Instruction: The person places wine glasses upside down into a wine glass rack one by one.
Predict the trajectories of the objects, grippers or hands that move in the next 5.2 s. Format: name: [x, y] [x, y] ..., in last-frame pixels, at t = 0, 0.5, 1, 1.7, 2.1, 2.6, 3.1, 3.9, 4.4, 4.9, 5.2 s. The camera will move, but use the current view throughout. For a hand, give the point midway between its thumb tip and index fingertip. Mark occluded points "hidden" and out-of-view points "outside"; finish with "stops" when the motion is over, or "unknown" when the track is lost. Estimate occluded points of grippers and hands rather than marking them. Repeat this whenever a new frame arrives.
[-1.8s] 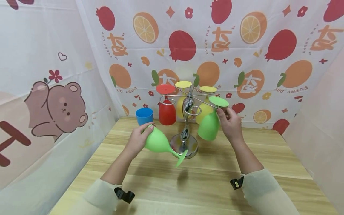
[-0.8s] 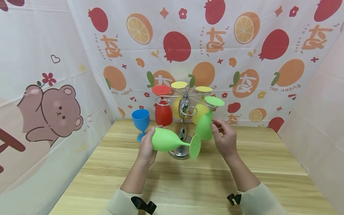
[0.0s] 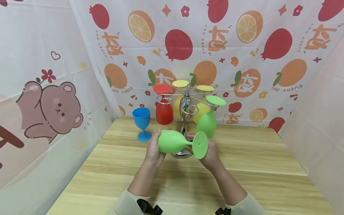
green plastic wine glass: [177, 142] [180, 144] [180, 143] [185, 143] [187, 142] [188, 142] [187, 141] [197, 132] [201, 128] [201, 126] [199, 125]
left hand: [155, 129] [160, 131] [162, 134] [167, 134] [169, 135] [177, 139] [179, 137] [185, 127] [191, 122] [190, 119] [189, 119]
right hand: [178, 144] [178, 143] [176, 144] [175, 146] [178, 144] [180, 144] [181, 144] [191, 138] [198, 131] [198, 129] [197, 128]

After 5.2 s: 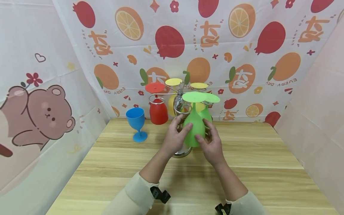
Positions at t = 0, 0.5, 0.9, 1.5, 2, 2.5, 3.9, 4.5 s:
green plastic wine glass: [193, 124] [191, 123] [189, 123] [185, 124] [183, 126] [183, 128] [187, 132] [186, 132]
left hand: [182, 118] [178, 117] [175, 116] [171, 118] [169, 121] [169, 123] [174, 128] [173, 129]
right hand: [191, 128] [187, 126] [184, 125] [180, 127] [178, 131] [179, 134] [181, 137] [181, 138]

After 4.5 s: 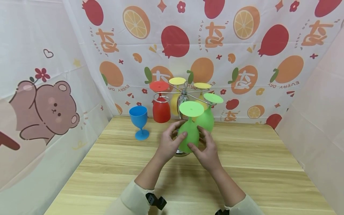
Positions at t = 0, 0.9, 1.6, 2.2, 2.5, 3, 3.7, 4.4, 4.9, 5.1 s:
right hand: [184, 136] [183, 136] [183, 135] [183, 135] [183, 134] [190, 122] [182, 114] [182, 112] [184, 111] [184, 111]

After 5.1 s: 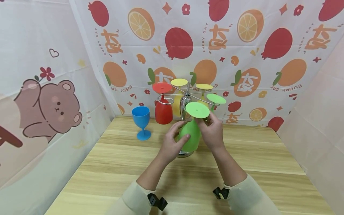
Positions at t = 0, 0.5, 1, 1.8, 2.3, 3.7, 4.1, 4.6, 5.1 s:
left hand: [179, 128] [179, 128] [178, 129] [175, 128] [156, 127] [140, 110] stops
right hand: [188, 112] [187, 112] [186, 114] [186, 115] [183, 118] stops

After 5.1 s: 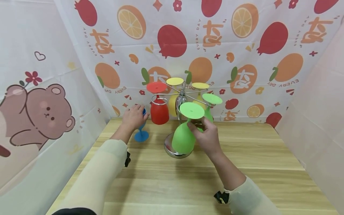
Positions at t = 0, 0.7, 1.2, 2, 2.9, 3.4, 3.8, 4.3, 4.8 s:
blue plastic wine glass: [141, 121] [139, 124] [137, 131] [134, 135] [138, 135] [146, 130] [153, 132] [158, 134] [162, 135]
left hand: [137, 111] [135, 114] [134, 121] [115, 119] [113, 122] [125, 120] [135, 122] [138, 124] [140, 123]
right hand: [180, 121] [181, 122] [181, 123] [181, 123] [182, 126] [182, 126] [183, 128] [183, 134] [173, 139]

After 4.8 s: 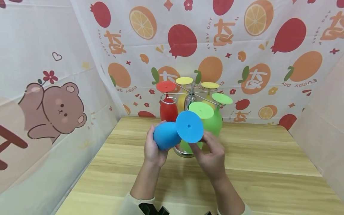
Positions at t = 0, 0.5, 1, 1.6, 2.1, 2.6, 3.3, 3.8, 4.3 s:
blue plastic wine glass: [172, 134] [179, 133] [184, 133] [182, 133] [180, 133] [178, 132] [177, 128] stops
left hand: [150, 122] [154, 122] [161, 125] [166, 130] [167, 131] [165, 128] [160, 126] [167, 128] [164, 128]
right hand: [183, 138] [175, 140] [181, 138] [185, 136] [183, 137] [178, 139] [172, 144] stops

